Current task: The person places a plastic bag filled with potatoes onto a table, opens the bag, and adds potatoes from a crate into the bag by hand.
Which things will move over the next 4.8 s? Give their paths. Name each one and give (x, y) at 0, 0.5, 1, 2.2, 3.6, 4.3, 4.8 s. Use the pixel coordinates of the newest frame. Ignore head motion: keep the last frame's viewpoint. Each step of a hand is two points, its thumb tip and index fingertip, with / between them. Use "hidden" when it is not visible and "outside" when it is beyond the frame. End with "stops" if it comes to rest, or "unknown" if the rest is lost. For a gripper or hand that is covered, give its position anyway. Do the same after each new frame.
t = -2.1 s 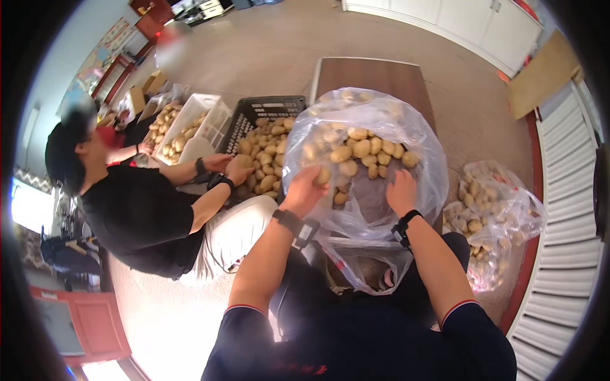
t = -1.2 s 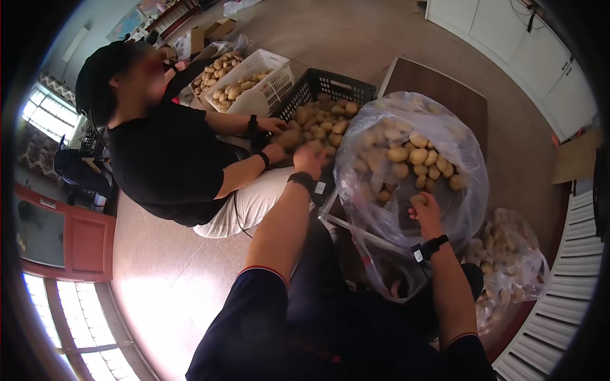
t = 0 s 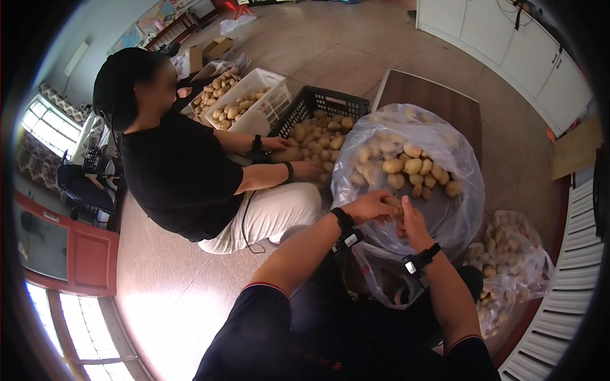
clear plastic bag of potatoes: (408, 179) (408, 179) (408, 179) (404, 184) (414, 202) (404, 211) (409, 201)
small yellow potato: (393, 205) (351, 164) (322, 165) hidden hidden hidden hidden
left hand: (396, 211)/(397, 205) (348, 158)/(353, 161) (321, 156)/(323, 160) (351, 180)/(343, 182) (363, 199)/(362, 190) (354, 184)/(354, 177) (347, 179)/(349, 178)
right hand: (407, 196)/(398, 217) (414, 201)/(406, 214) (427, 201)/(431, 203) (444, 212)/(443, 216) (455, 256)/(455, 256) (444, 246)/(460, 235) (378, 210)/(394, 198)

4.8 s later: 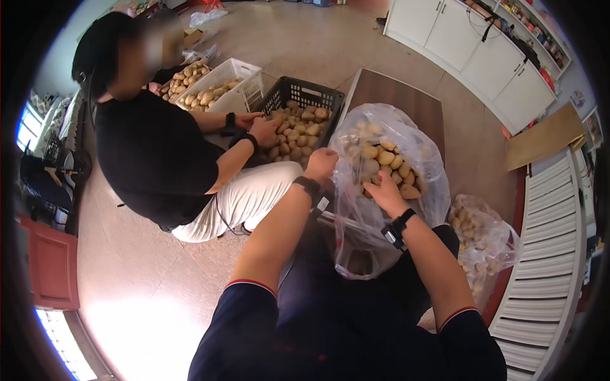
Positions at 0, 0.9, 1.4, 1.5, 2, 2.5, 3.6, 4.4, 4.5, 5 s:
clear plastic bag of potatoes: (391, 176) (387, 165) (380, 167) stops
oval yellow potato: hidden hidden hidden hidden (355, 158) (356, 158) (337, 150) (302, 147) (301, 146) (294, 146)
left hand: (337, 156)/(336, 156) (348, 147)/(351, 147) (336, 156)/(337, 153) (336, 162)/(336, 159) (340, 170)/(336, 172) (352, 157)/(349, 156) (337, 140)/(339, 143) (301, 139)/(298, 141) (302, 140)/(298, 141) (302, 145)/(294, 142)
right hand: (367, 183)/(379, 173) (334, 164)/(331, 162) (375, 157)/(375, 149) (374, 157)/(372, 148) (368, 164)/(367, 152) (371, 171)/(369, 157) (371, 191)/(370, 181) (367, 207)/(373, 191) (367, 208)/(373, 193) (375, 206)/(376, 196)

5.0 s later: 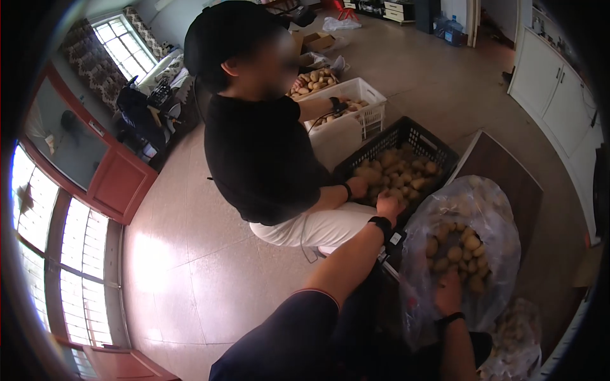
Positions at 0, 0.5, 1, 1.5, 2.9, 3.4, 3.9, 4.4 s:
yellow potato: hidden (454, 254) (448, 247) (430, 220) (394, 196) hidden hidden hidden
round yellow potato: hidden hidden hidden hidden hidden (456, 261) (446, 248) (441, 229)
left hand: (402, 198)/(396, 191) (431, 209)/(430, 209) (449, 238)/(447, 240) (436, 219)/(436, 216) (397, 201)/(397, 187) (420, 200)/(420, 197) (451, 232)/(450, 234) (443, 221)/(446, 224)
right hand: (440, 286)/(446, 277) (450, 255)/(448, 259) (451, 246)/(447, 244) (449, 267)/(459, 257) (455, 263)/(456, 253) (453, 267)/(459, 254) (458, 239)/(449, 242) (446, 254)/(450, 249)

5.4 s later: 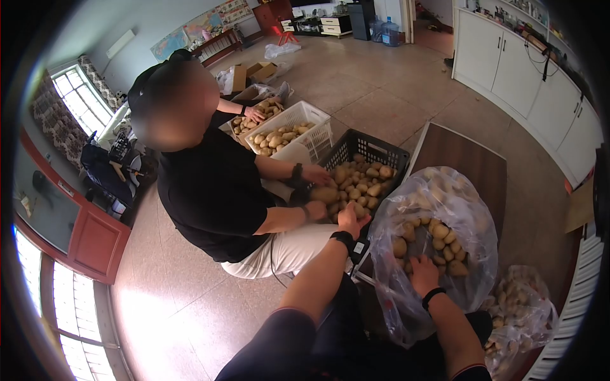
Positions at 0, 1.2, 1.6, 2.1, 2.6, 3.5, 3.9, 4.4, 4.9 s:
yellow potato: (412, 267) (410, 245) (404, 232) (375, 217) (361, 212) (350, 208) hidden hidden hidden
small brownish potato: hidden hidden hidden hidden hidden hidden (430, 257) (409, 234) (398, 227)
left hand: (352, 201)/(357, 203) (414, 229)/(416, 236) (403, 222)/(405, 224) (369, 207)/(373, 210) (372, 220)/(363, 210) (356, 206)/(356, 208) (383, 210)/(382, 208) (407, 225)/(409, 228) (401, 218)/(402, 221)
right hand: (413, 275)/(413, 260) (419, 233)/(411, 246) (426, 247)/(434, 241) (430, 263)/(438, 248) (425, 269)/(429, 256) (427, 270)/(431, 264) (428, 262)/(429, 256) (421, 238)/(424, 226) (468, 380)/outside

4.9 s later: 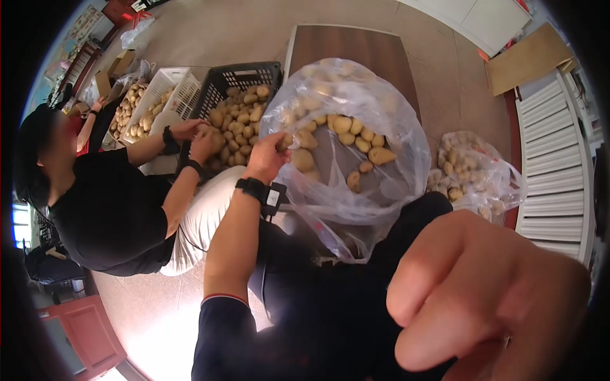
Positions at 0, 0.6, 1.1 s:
right hand: (414, 379)/outside (432, 376)/outside (418, 178)/(386, 108)

